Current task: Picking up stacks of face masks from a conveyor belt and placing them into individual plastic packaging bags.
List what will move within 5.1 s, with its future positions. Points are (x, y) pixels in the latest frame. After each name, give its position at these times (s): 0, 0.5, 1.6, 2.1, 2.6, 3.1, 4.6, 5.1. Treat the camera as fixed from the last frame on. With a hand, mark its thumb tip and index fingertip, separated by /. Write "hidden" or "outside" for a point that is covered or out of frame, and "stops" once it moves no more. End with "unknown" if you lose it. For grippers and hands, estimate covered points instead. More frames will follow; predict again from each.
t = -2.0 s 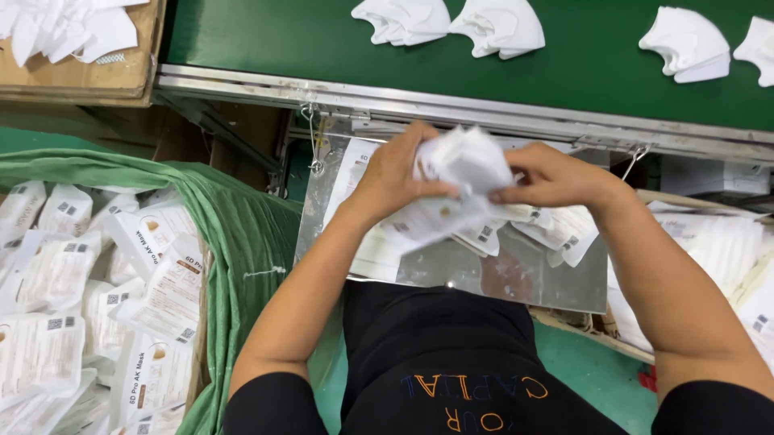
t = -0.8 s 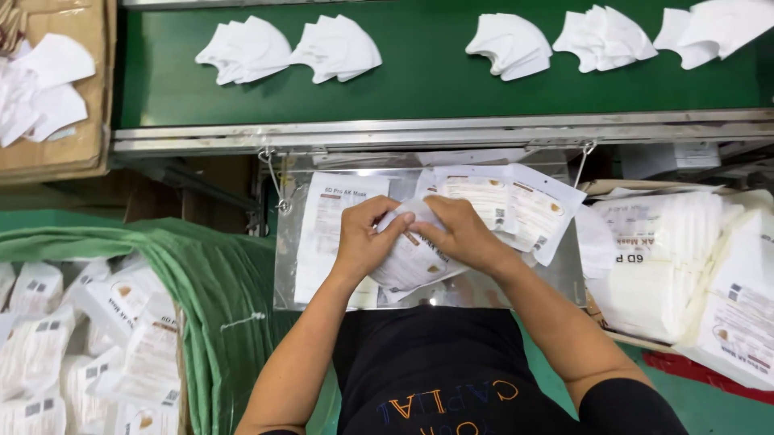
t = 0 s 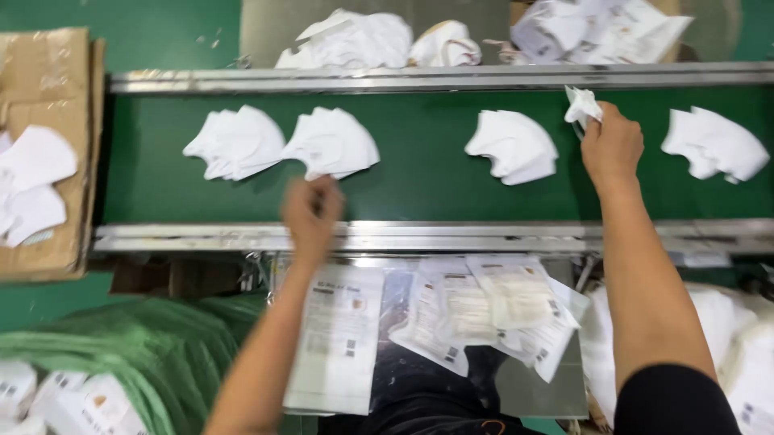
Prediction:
stack of white masks: (584, 109) (319, 107) (372, 184) (365, 185) (373, 186) (421, 158) (292, 184) (337, 201)
left hand: (336, 191)/(330, 184) (275, 137)/(228, 126) (427, 188)/(420, 143) (419, 206)/(405, 130) (409, 198)/(398, 145) (334, 151)/(306, 121) (361, 203)/(352, 150) (334, 241)/(325, 233)
right hand: (582, 127)/(592, 114) (350, 142)/(378, 104) (410, 196)/(415, 130) (407, 201)/(419, 130) (389, 181)/(411, 129) (452, 110)/(473, 100) (349, 196)/(359, 144) (421, 173)/(421, 153)

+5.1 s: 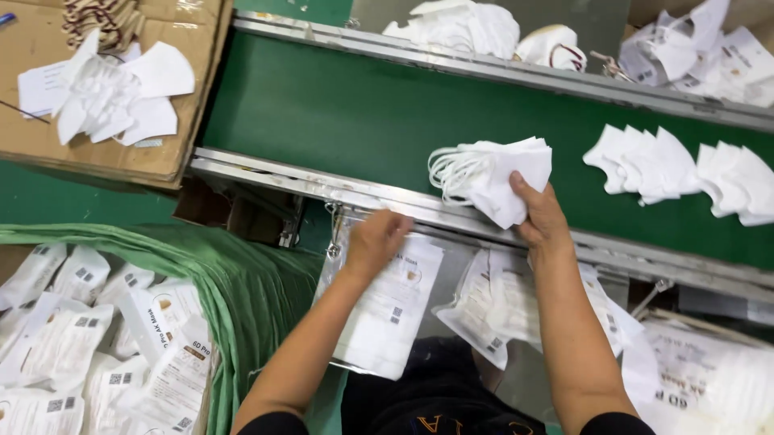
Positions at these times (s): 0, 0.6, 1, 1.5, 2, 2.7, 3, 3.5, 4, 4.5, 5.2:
printed plastic mask bag: (526, 296) (526, 296) (526, 296) (526, 296) (526, 296) (526, 296) (526, 296) (526, 296) (526, 296) (598, 306) hidden
bunch of filled mask bags: (498, 304) (498, 304) (498, 304) (498, 304) (498, 304) (498, 304) (498, 304) (498, 304) (498, 304) (590, 358) (103, 351)
stack of white masks: (502, 178) (476, 288) (516, 283) (530, 292) (494, 285) (494, 333) hidden hidden hidden hidden hidden
printed plastic mask bag: (389, 304) (444, 367) (470, 356) (464, 387) (473, 392) (480, 395) (494, 383) (492, 381) (501, 315) (541, 297) hidden
left hand: (406, 225)/(397, 216) (453, 326)/(447, 302) (458, 341)/(452, 327) (479, 350)/(483, 340) (496, 335)/(484, 294) (493, 367)/(481, 326) (499, 360)/(492, 329) (475, 332)/(472, 327) (477, 272)/(471, 270) (531, 296)/(511, 291) (136, 414)/(76, 403)
right hand: (509, 176)/(508, 157) (460, 320)/(466, 271) (504, 304)/(513, 268) (530, 308)/(516, 275) (507, 325)/(488, 274) (505, 367)/(490, 346) (509, 357)/(496, 337) (477, 346)/(480, 325) (602, 387)/(607, 374) (614, 318)/(625, 296) (236, 323)/(234, 226)

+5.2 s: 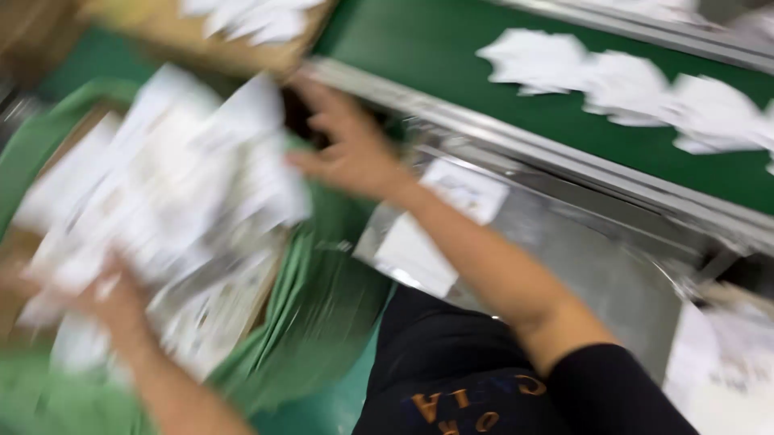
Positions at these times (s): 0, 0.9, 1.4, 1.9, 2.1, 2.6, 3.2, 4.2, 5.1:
stack of white masks: (714, 115) (671, 45) (629, 71) (678, 81) (697, 76) (669, 102) (592, 233) (522, 259) (586, 248)
printed plastic mask bag: (441, 224) (441, 224) (441, 224) (441, 224) (441, 224) (441, 224) (441, 224) (441, 224) (499, 269)
left hand: (193, 257)/(146, 241) (516, 58)/(457, 40) (564, 91)/(557, 84) (615, 97)/(598, 98) (599, 124)/(610, 59) (585, 149)/(610, 83) (493, 141)/(488, 123) (498, 267)/(523, 225) (501, 265)/(497, 252)
right hand: (290, 159)/(297, 76) (631, 88)/(650, 65) (611, 125)/(664, 76) (616, 145)/(644, 113) (623, 135)/(714, 60) (596, 134)/(607, 110) (589, 208)/(586, 194) (509, 268)/(527, 235) (528, 257)/(535, 233)

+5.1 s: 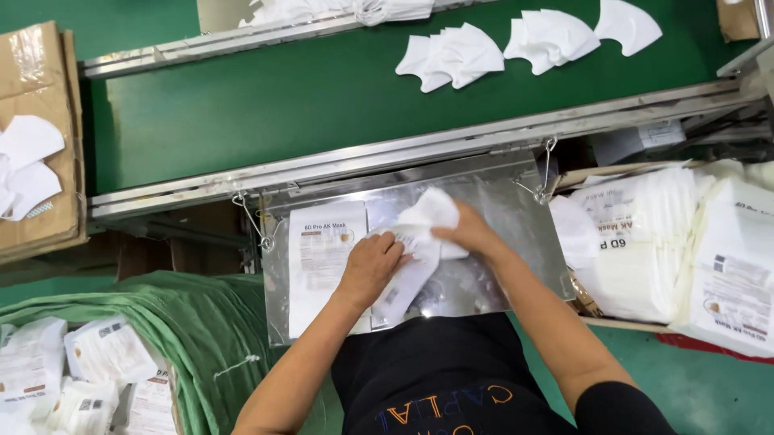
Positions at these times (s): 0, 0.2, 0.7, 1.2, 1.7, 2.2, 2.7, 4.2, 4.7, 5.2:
stack of white masks: (435, 217) (438, 207) (451, 198) (432, 194) (422, 217) (433, 224) hidden hidden hidden hidden
printed plastic mask bag: (405, 268) (411, 260) (384, 240) (408, 258) (407, 275) (429, 272) (430, 262) (503, 250) stops
stack of white masks: hidden (627, 27) (627, 27) (627, 27) (627, 27) (627, 27) (627, 27) outside (458, 22) (316, 43)
small stack of white masks: hidden hidden hidden hidden hidden hidden hidden (401, 30) (386, 42) hidden
left hand: (408, 263)/(399, 254) (417, 263)/(411, 254) (410, 241)/(411, 234) (428, 243)/(427, 234) (428, 244)/(390, 207) (439, 249)/(425, 220) (432, 238)/(431, 229) (395, 23)/(373, 20) (371, 26)/(355, 12) (293, 52)/(274, 87)
right hand: (428, 243)/(425, 219) (431, 234)/(429, 203) (455, 197)/(440, 175) (448, 213)/(419, 185) (446, 244)/(436, 230) (452, 256)/(441, 246) (441, 251)/(433, 242) (553, 46)/(563, 28) (462, 81)/(469, 39) (339, 47)/(361, 49)

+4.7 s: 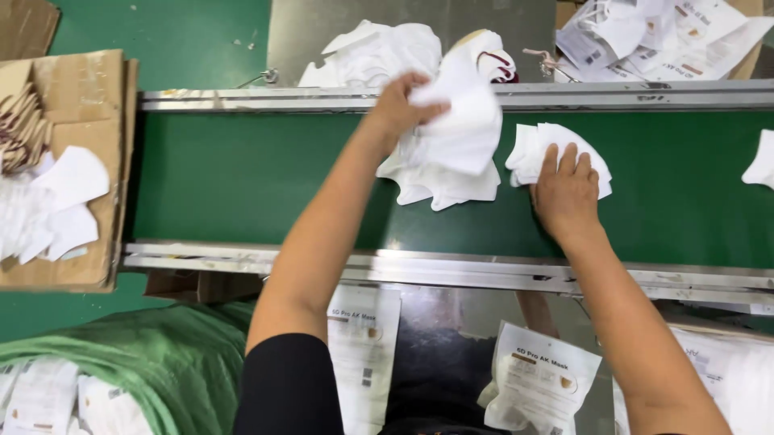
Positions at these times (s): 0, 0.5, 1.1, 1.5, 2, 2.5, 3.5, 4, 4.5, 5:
stack of white masks: (556, 157) (379, 156) (417, 215) (423, 256) outside outside outside outside outside outside
printed plastic mask bag: (360, 356) (360, 356) (360, 356) (360, 356) (360, 356) (360, 356) (435, 431) (436, 418) (403, 429) outside
left hand: (446, 109)/(431, 86) (351, 109)/(322, 134) (435, 218)/(431, 158) (444, 224)/(435, 179) (388, 300)/(378, 267) (435, 394)/(434, 342) (417, 405)/(429, 397) (435, 398)/(432, 382) (434, 417)/(436, 406) outside/(461, 432)
right hand: (533, 185)/(555, 145) (403, 126)/(428, 128) (427, 226)/(453, 136) (437, 234)/(445, 182) (501, 306)/(490, 292) (432, 414)/(445, 360) (434, 385)/(442, 328) (479, 367)/(488, 330) (543, 377)/(544, 333) (464, 374)/(457, 336)

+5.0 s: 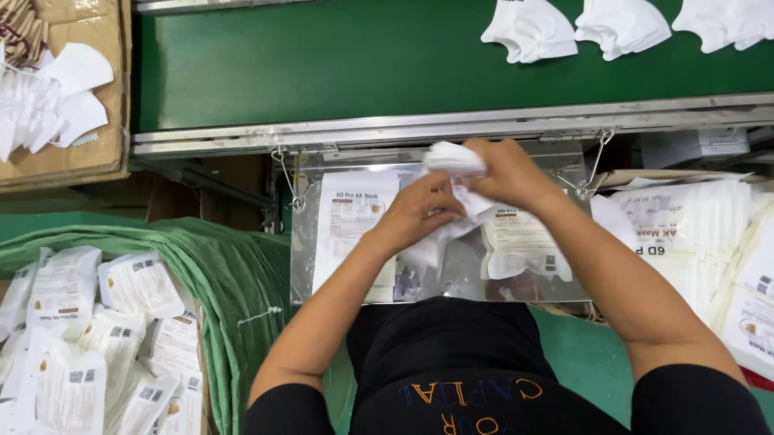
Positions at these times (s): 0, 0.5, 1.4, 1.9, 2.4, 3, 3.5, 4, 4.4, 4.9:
stack of white masks: (457, 167) (468, 161) (474, 225) hidden hidden hidden hidden hidden hidden hidden
printed plastic mask bag: (435, 230) (436, 231) (455, 265) (460, 254) (429, 238) (442, 241) (430, 208) (461, 198) (469, 204) (469, 204)
stack of white masks: hidden hidden hidden hidden hidden (712, 25) (712, 25) (712, 25) outside outside
left hand: (459, 227)/(461, 220) (465, 214)/(466, 206) (476, 242)/(462, 216) (462, 217)/(457, 210) (425, 202)/(418, 199) (443, 221)/(437, 216) (410, 171)/(407, 170) (462, 215)/(448, 187) (390, 109)/(389, 105) (375, 78)/(345, 72)
right hand: (461, 190)/(453, 163) (478, 195)/(463, 153) (492, 249)/(479, 238) (474, 239)/(466, 230) (432, 230)/(429, 213) (436, 231)/(444, 223) (493, 265)/(490, 259) (610, 105)/(668, 71) (539, 60)/(561, 27) (431, 84)/(435, 42)

